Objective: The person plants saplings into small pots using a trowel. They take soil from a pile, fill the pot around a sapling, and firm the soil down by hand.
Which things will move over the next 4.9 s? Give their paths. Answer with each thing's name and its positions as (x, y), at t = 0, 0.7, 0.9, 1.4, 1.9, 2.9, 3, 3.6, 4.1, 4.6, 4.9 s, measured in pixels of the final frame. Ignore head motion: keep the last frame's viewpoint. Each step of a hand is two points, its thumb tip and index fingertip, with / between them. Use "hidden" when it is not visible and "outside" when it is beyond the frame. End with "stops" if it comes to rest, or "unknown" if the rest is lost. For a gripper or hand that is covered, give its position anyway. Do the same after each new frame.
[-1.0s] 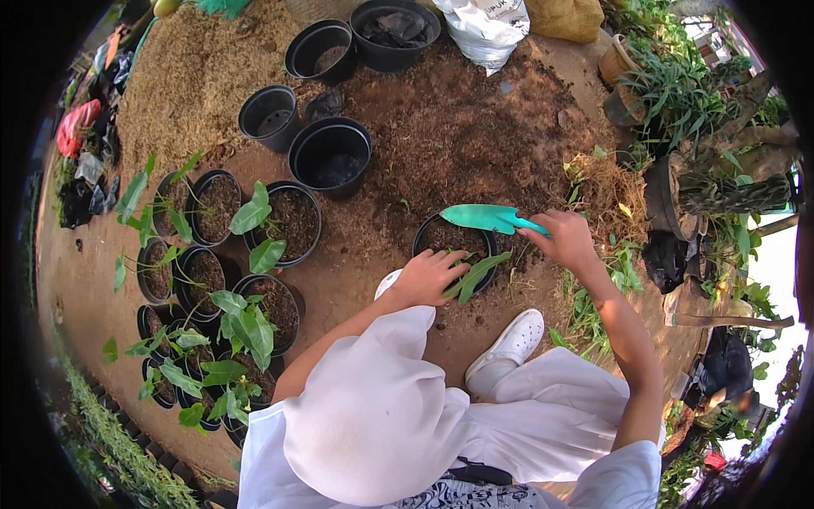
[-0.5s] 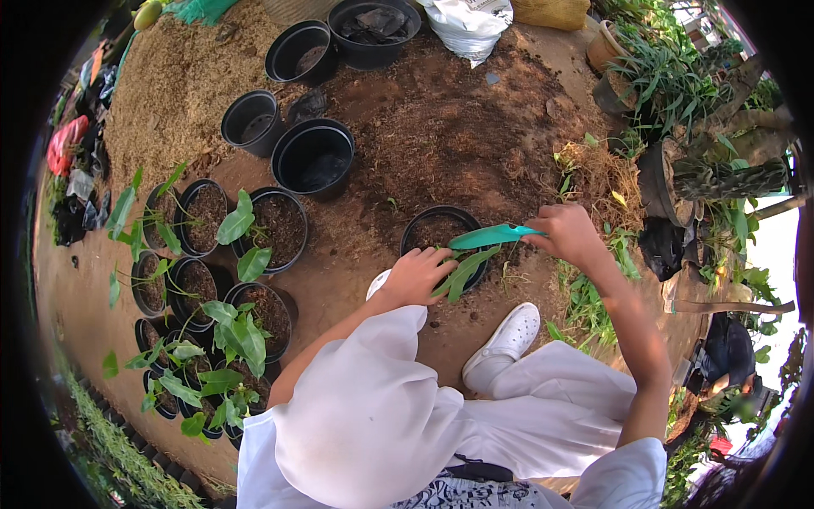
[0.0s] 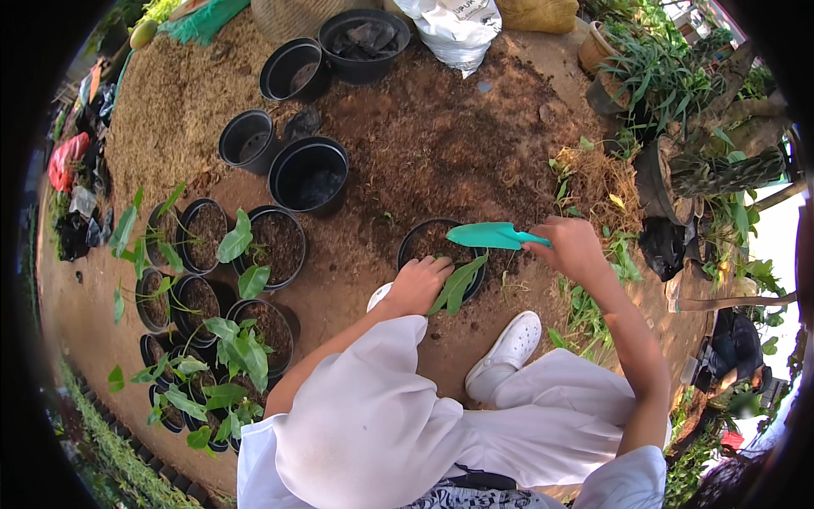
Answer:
teal garden trowel: (493, 235) (459, 240) (474, 244) (471, 254) (474, 264) (476, 282) (469, 281) (477, 283) (476, 290) stops
left hand: (438, 293)/(451, 269) (438, 287)/(448, 273) (439, 285)/(446, 271) (432, 276)/(436, 261) (420, 264)/(426, 237) (420, 251)/(416, 238) (420, 252)/(416, 239) (418, 264)/(421, 235) (419, 281)/(420, 238) (424, 287)/(424, 230) (417, 294)/(418, 244)
right hand: (530, 249)/(538, 240) (495, 248)/(494, 237) (507, 251)/(505, 240) (498, 274)/(491, 262) (497, 289)/(497, 288) (490, 309)/(492, 309) (490, 308)/(494, 311) (503, 307)/(501, 305) (494, 317)/(493, 310) (485, 306)/(482, 290) (501, 300)/(499, 287)

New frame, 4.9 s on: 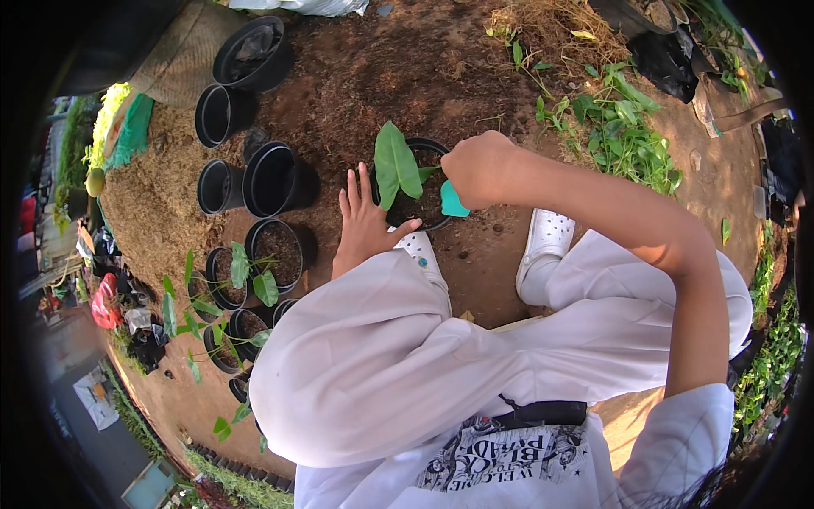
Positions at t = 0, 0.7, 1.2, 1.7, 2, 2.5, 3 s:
teal garden trowel: (453, 200) (442, 198) (451, 194) (459, 171) (475, 150) (472, 153) (456, 166)
black pot with leafy sapling: (417, 186) (417, 186) (418, 182) (423, 154) (426, 135) stops
left hand: (417, 225)/(393, 179) (433, 237)/(372, 188) (390, 193)/(380, 185) (397, 172)/(400, 165) (416, 169)/(405, 167) (367, 188)/(372, 163) (393, 218)/(411, 169)
right hand: (480, 192)/(476, 180) (487, 188)/(470, 181) (494, 190)/(480, 181) (502, 176)/(488, 165) (513, 156)/(502, 145) (511, 163)/(502, 148) (497, 170)/(492, 161)

